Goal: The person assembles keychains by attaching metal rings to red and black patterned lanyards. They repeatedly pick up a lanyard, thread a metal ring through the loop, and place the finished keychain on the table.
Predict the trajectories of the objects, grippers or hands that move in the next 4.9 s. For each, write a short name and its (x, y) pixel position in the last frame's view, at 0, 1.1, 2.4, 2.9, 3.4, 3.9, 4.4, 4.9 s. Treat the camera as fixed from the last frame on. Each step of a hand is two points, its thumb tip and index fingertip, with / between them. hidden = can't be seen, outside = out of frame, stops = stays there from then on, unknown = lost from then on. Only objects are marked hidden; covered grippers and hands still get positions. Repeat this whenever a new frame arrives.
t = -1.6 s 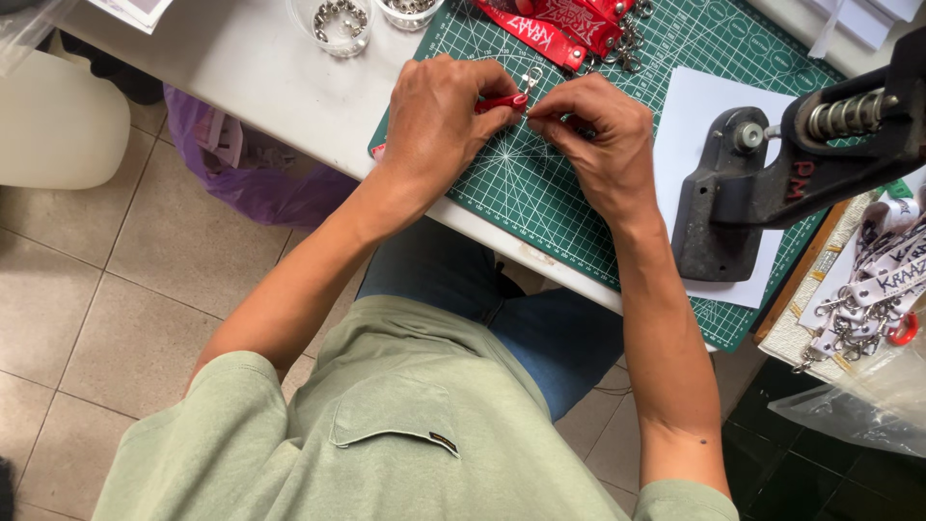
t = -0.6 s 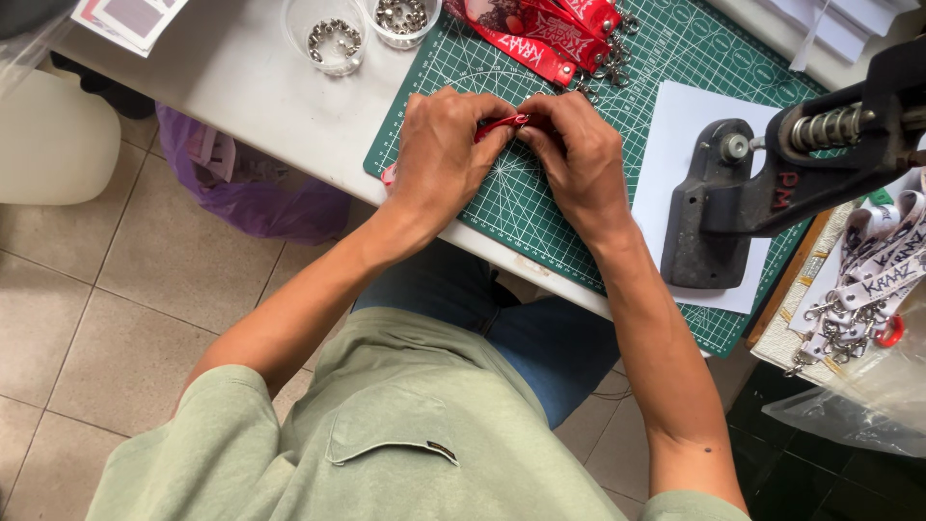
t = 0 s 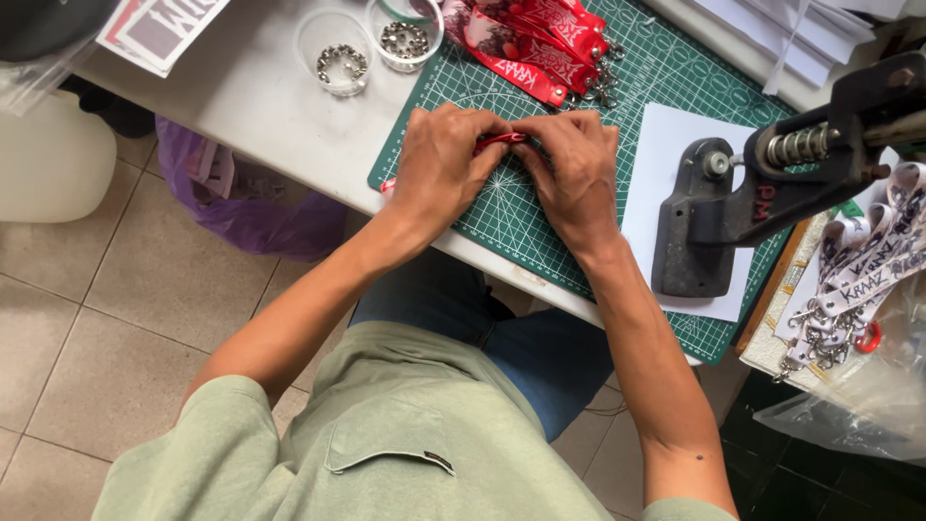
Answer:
red patterned lanyard with metal clasp: (492, 140) (521, 127) (482, 127) stops
left hand: (510, 144)/(507, 132) (519, 132)/(517, 126) outside unknown
right hand: (512, 148)/(514, 126) (523, 133)/(531, 122) (554, 119)/(553, 101) (556, 117)/(554, 98) (554, 122)/(552, 108) (549, 133)/(545, 121) (546, 137)/(542, 124) (544, 141)/(540, 128)

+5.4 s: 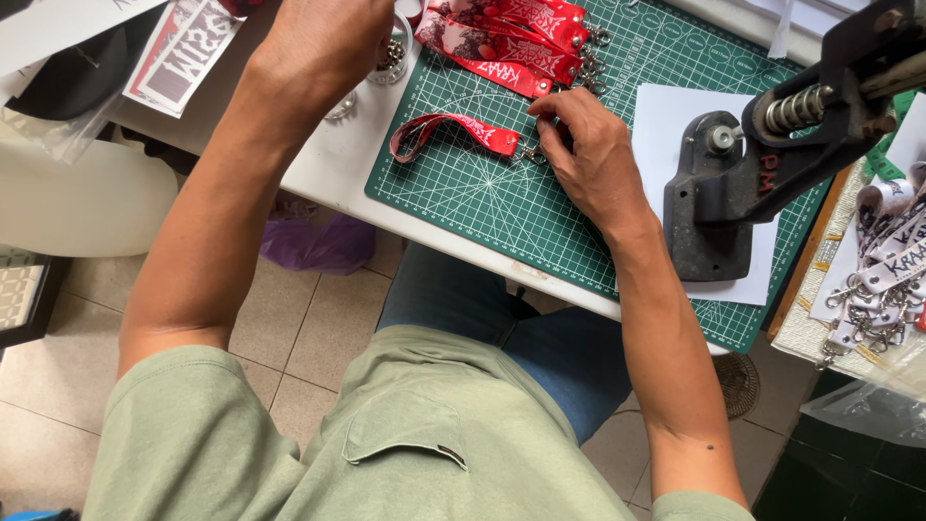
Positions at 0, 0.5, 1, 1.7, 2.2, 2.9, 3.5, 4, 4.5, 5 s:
red patterned lanyard with metal clasp: (460, 124) (460, 124) (460, 124) (485, 140) (477, 126) (477, 118) (473, 127) (476, 129) (478, 115) (490, 120)
left hand: (374, 27)/(372, 27) (396, 28)/(393, 18) (533, 109)/(543, 102) (500, 152)/(495, 132) (495, 126)/(499, 118) (507, 119)/(508, 107) (513, 125)/(513, 112) (510, 129)/(515, 116) (514, 116)/(516, 101) (501, 131)/(503, 112)
right hand: (539, 121)/(535, 110) (540, 122)/(537, 107) (543, 117)/(547, 105) (534, 124)/(530, 116) (517, 136)/(522, 125) (521, 132)/(526, 122) (521, 128)/(526, 113) (521, 130)/(527, 115) (522, 126)/(526, 104) (514, 133)/(522, 113)

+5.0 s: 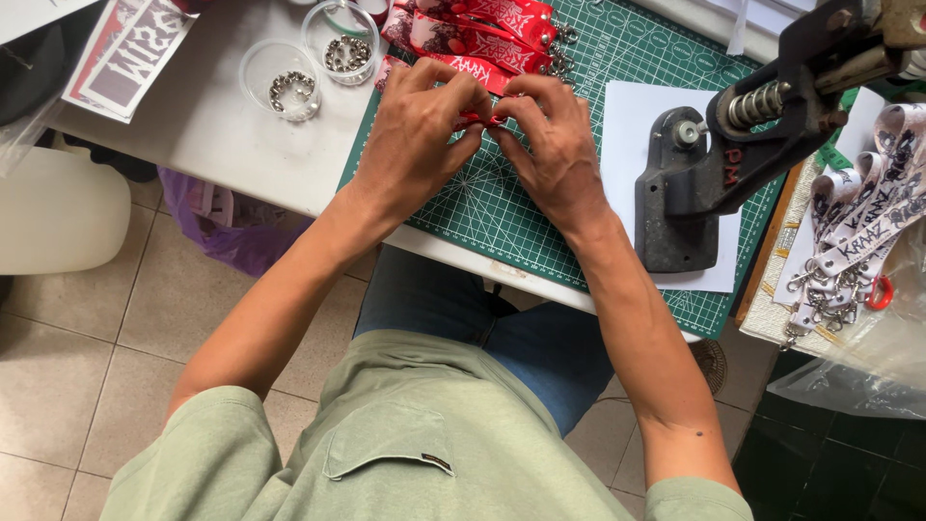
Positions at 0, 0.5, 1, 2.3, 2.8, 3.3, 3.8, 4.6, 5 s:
red patterned lanyard with metal clasp: (469, 119) (464, 129) (470, 132) outside (517, 24) stops
red patterned lanyard with metal clasp: hidden hidden hidden hidden hidden outside (461, 100) (445, 171) (439, 148)
right hand: (490, 132)/(498, 112) (489, 137)/(491, 119) (496, 143)/(493, 123) (538, 76)/(548, 56) (461, 144)/(472, 140) (488, 107)/(489, 91) (519, 100)/(495, 102) (496, 145)/(497, 149) (495, 130)/(494, 130)

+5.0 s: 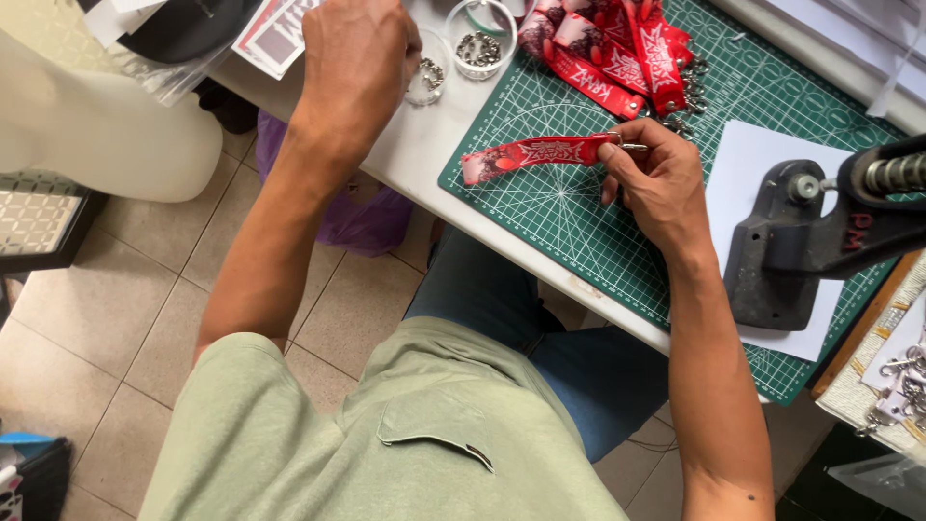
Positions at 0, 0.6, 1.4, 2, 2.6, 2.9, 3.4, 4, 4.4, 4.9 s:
red patterned lanyard with metal clasp: (541, 153) (532, 149) (571, 149) (570, 151) (578, 134) (580, 132) (578, 134) (575, 139) (577, 138) (586, 137)
left hand: (407, 47)/(407, 37) (430, 51)/(427, 43) (595, 137)/(598, 133) (593, 134)/(604, 119) (596, 132)/(605, 105) stops
right hand: (603, 146)/(600, 145) (608, 145)/(590, 133) (598, 143)/(605, 128) (617, 136)/(622, 130) (601, 146)/(606, 138) (602, 145)/(607, 137) stops

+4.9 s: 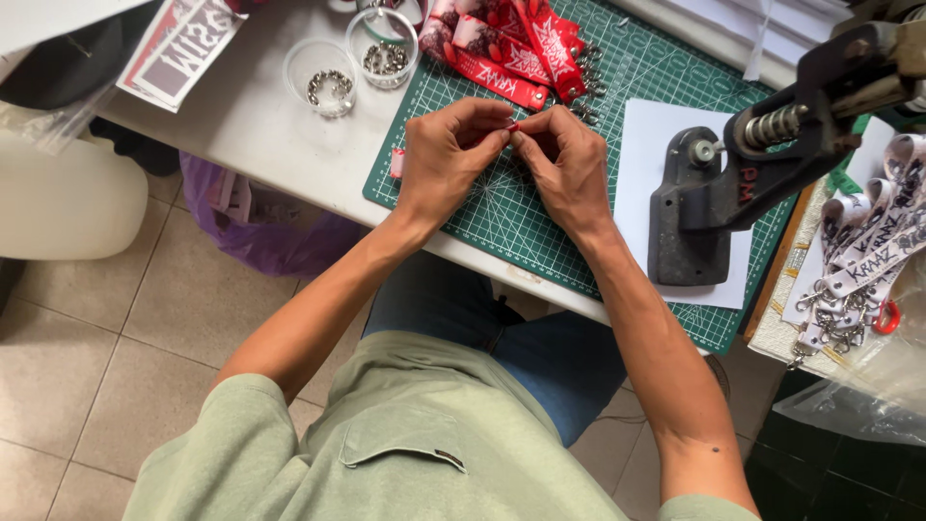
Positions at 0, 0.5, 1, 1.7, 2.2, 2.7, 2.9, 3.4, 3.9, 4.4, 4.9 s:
red patterned lanyard with metal clasp: (499, 133) (497, 134) (494, 139) (500, 144) (497, 142) (471, 146) (445, 140) (445, 139) (443, 144) (487, 156) (477, 148)
left hand: (506, 128)/(510, 105) (507, 133)/(496, 110) (502, 140)/(494, 119) (506, 145)/(497, 127) (483, 145)/(488, 133) (466, 140)/(459, 125) (383, 28)/(376, 23) unknown
right hand: (515, 133)/(522, 125) (515, 143)/(516, 122) (512, 143)/(520, 135) (515, 151)/(527, 140) (518, 151)/(521, 139) (516, 154)/(519, 132) (518, 150)/(521, 129) (518, 145)/(520, 124) (523, 135)/(525, 121) (530, 146)/(533, 126) (520, 146)/(519, 135)

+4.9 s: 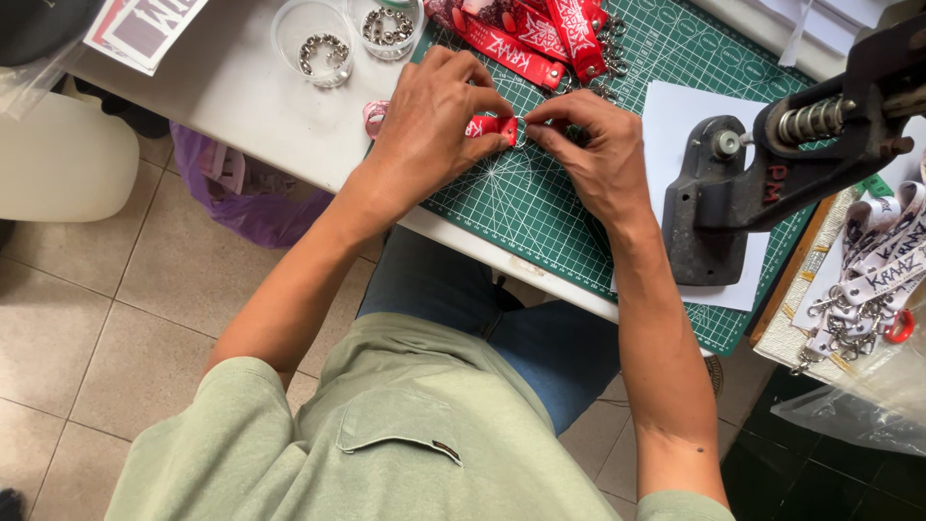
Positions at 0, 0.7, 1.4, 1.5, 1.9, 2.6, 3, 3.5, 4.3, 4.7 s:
red patterned lanyard with metal clasp: (485, 129) (490, 128) (494, 130) (495, 131) (497, 129) (498, 125) (484, 133) (483, 134) (502, 127) (505, 138)
left hand: (506, 144)/(509, 108) (510, 142)/(501, 118) (514, 135)/(508, 125) (513, 137)/(505, 124) (512, 138)/(509, 127) (510, 132)/(503, 122) (506, 136)/(501, 126) (506, 136)/(501, 128) (512, 133)/(509, 117) (511, 144)/(514, 123)
right hand: (530, 129)/(529, 117) (519, 146)/(517, 128) (517, 141)/(528, 114) (515, 142)/(518, 115) (517, 143)/(527, 123) (515, 139)/(521, 120) (517, 143)/(523, 130) (513, 142)/(521, 131) (526, 134)/(527, 122) (527, 142)/(532, 136)

